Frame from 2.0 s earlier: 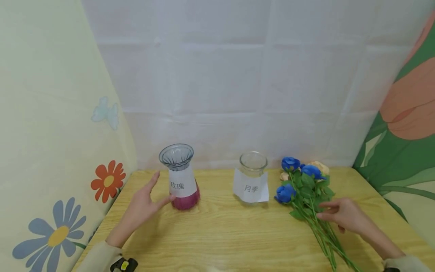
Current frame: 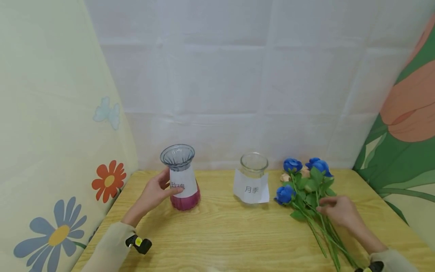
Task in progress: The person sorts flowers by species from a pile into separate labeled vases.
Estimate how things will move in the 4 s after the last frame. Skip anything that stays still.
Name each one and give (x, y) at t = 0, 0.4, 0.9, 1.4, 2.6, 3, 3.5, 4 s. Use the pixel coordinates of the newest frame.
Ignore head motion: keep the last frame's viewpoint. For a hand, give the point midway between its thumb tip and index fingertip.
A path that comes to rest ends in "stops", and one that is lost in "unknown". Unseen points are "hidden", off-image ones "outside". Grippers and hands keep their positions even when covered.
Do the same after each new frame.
blue rose: (318, 192) (321, 186) (324, 175) (328, 157) (273, 156) (244, 149) (222, 135) (213, 90)
left hand: (173, 174) (173, 176) (176, 180) (175, 181) stops
right hand: (310, 205) (314, 197) (315, 184) (317, 169) (261, 177) (232, 169) (208, 153) (193, 111)

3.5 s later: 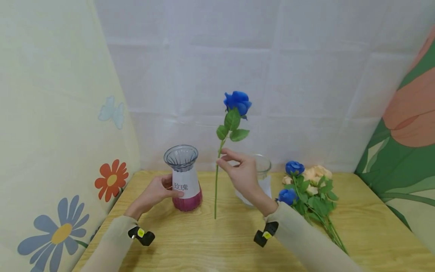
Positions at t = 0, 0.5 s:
blue rose: (226, 137) (218, 91)
right hand: (211, 154) (198, 112)

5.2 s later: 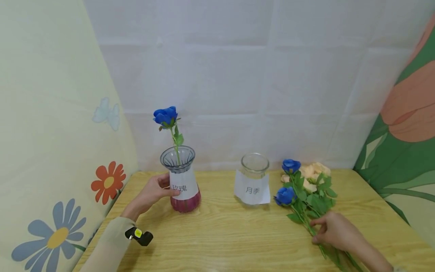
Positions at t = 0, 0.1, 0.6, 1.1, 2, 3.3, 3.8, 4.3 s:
blue rose: (298, 214) (298, 214) (299, 212) (303, 205) (289, 195) (218, 155) (210, 106) (194, 105)
right hand: (302, 234) (302, 234) (305, 228) (308, 222) (290, 203) (211, 170) (197, 126) (182, 121)

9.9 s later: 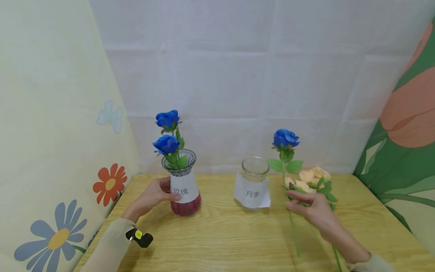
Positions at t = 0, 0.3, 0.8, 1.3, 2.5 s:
blue rose: (284, 174) (270, 168) (236, 158) (218, 148) (198, 93)
right hand: (279, 198) (264, 193) (230, 186) (210, 175) (184, 120)

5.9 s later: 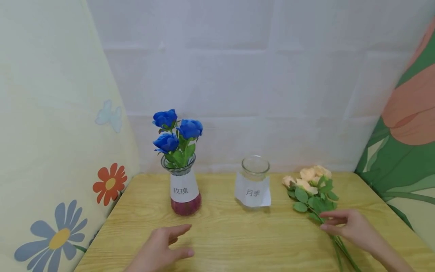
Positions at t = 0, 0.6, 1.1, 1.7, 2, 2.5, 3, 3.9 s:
peach China rose: (324, 193) (324, 193) (324, 193) (324, 193) (325, 193) (326, 191) (323, 182) (300, 163)
left hand: (186, 236) (229, 194) (237, 182) (243, 180) (245, 180) stops
right hand: (313, 220) (317, 220) (322, 219) (321, 220) (323, 220) (328, 213) (324, 205) (293, 186)

